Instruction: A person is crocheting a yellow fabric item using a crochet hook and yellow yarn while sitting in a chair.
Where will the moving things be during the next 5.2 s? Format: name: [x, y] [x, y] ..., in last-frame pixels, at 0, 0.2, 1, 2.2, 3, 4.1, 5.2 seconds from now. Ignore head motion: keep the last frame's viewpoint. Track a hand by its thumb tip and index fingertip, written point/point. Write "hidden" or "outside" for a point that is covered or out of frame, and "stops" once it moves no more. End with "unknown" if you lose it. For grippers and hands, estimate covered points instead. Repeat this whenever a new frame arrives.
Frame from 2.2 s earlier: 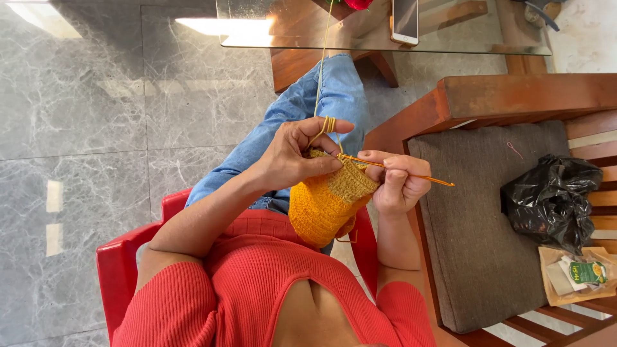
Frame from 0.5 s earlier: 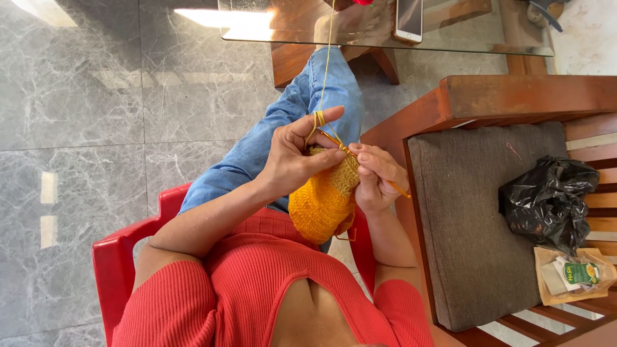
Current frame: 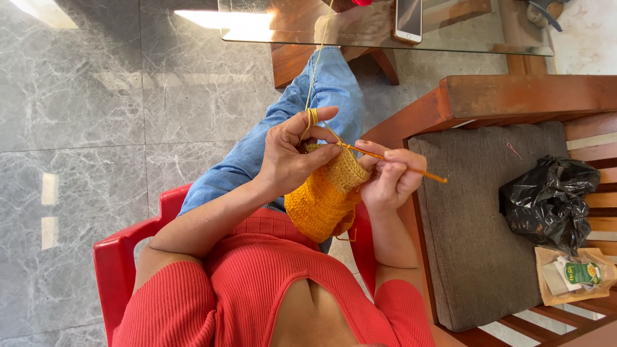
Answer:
orange crochet hook: [391, 161] [394, 159] [385, 172] [390, 172] [380, 150] [374, 177] [386, 175]
yellow yarn strand: [311, 116] [308, 110] [306, 108] [305, 112] [319, 120] [326, 124] [314, 120]
left hand: [340, 149]/[335, 108] [340, 153]/[332, 100] [345, 151]/[326, 93] [337, 150]/[322, 96] [347, 167]/[344, 115] [349, 178]/[349, 115] [337, 157]/[333, 108]
right hand: [403, 163]/[392, 157] [405, 160]/[393, 157] [388, 174]/[382, 164] [396, 174]/[388, 168] [398, 146]/[383, 145] [376, 188]/[370, 171] [392, 177]/[381, 166]

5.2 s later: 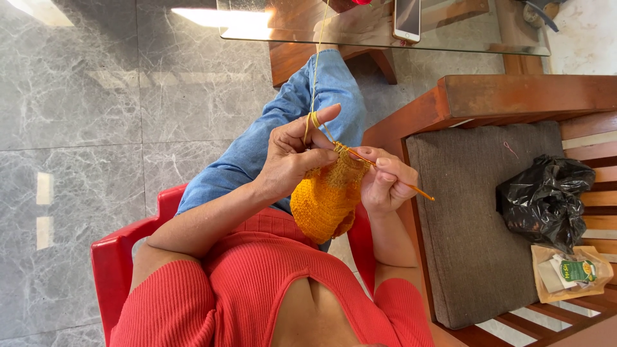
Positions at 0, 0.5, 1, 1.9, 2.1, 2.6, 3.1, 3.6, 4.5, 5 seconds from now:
orange crochet hook: [387, 173] [394, 181] [392, 186] [386, 158] [390, 159] [364, 170] [396, 161] [399, 162] [386, 193] [382, 165]
yellow yarn strand: [314, 119] [320, 127] [327, 128] [328, 121] [312, 136] [320, 120] [327, 137] [327, 140] [318, 125] [330, 137]
left hand: [337, 156]/[334, 107] [332, 168]/[346, 124] [332, 176]/[351, 128] [343, 181]/[348, 112] [319, 192]/[342, 136] [349, 173]/[341, 108] [344, 174]/[352, 136] [337, 166]/[352, 140] [338, 163]/[342, 122] [343, 172]/[353, 144]
right hand: [392, 175]/[381, 164] [405, 186]/[391, 177] [395, 193]/[386, 180] [401, 157]/[387, 155] [403, 152]/[388, 155] [352, 168]/[354, 159] [414, 159]/[400, 156] [416, 161]/[403, 159] [388, 204]/[384, 188] [399, 162]/[384, 161]

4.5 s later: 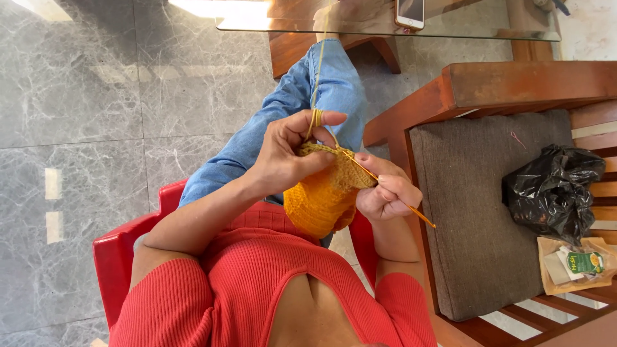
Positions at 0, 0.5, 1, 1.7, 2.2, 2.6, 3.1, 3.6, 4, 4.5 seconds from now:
yellow crocheted piece: [325, 193] [325, 196] [348, 201] [332, 201] [327, 200] [326, 199] [326, 198] [324, 200] [324, 202] [325, 196]
orange crochet hook: [387, 187] [384, 159] [407, 181] [395, 184] [382, 174] [402, 192] [388, 205] [392, 184] [354, 166] [382, 181]
yellow yarn strand: [316, 118] [329, 130] [302, 145] [320, 105] [310, 98] [320, 99] [329, 123] [332, 121] [318, 108] [314, 111]
left hand: [337, 157]/[341, 115] [343, 166]/[352, 137] [323, 167]/[300, 158] [358, 172]/[327, 86] [349, 173]/[318, 77] [346, 175]/[331, 83] [335, 164]/[350, 110] [345, 183]/[355, 111] [351, 174]/[333, 91] [337, 165]/[338, 100]
right hand: [389, 199]/[385, 182] [401, 155]/[386, 154] [429, 176]/[406, 178] [399, 183]/[396, 179] [387, 179]/[385, 171] [406, 198]/[400, 188] [381, 211]/[377, 201] [392, 187]/[383, 176] [349, 176]/[348, 170] [385, 190]/[376, 175]

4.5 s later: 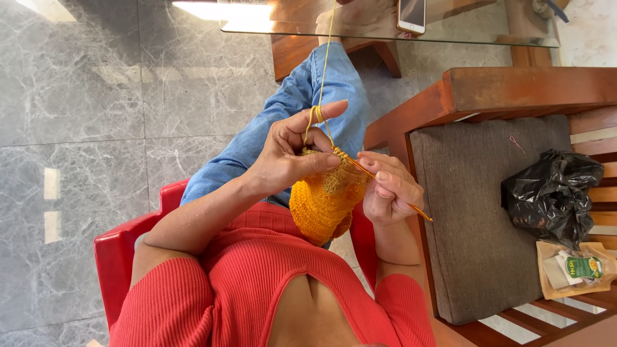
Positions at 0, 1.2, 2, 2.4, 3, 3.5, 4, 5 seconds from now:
yellow crocheted piece: [326, 198] [319, 199] [330, 201] [326, 200] [325, 199] [322, 195] [323, 196] [339, 202]
orange crochet hook: [383, 183] [396, 189] [374, 171] [400, 165] [390, 175] [371, 194] [386, 191] [389, 178]
yellow yarn strand: [316, 114] [324, 133] [336, 129] [328, 139] [326, 143] [323, 130] [319, 123] [327, 131]
left hand: [338, 167]/[340, 103] [321, 177]/[348, 143] [356, 170]/[364, 120] [341, 173]/[354, 139] [331, 166]/[344, 149] [337, 155]/[343, 133] [336, 160]/[343, 122] [334, 159]/[344, 133]
right hand: [385, 193]/[377, 177] [402, 195]/[385, 186] [371, 187]/[375, 181] [417, 165]/[401, 161] [397, 175]/[386, 170] [353, 184]/[353, 177] [384, 199]/[383, 184] [406, 173]/[388, 173]

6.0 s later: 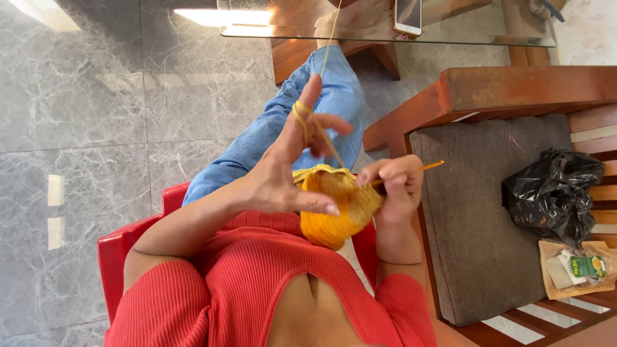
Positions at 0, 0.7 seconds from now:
yellow yarn strand: [302, 110] [327, 114]
left hand: [333, 211]/[310, 81] [322, 213]/[345, 90]

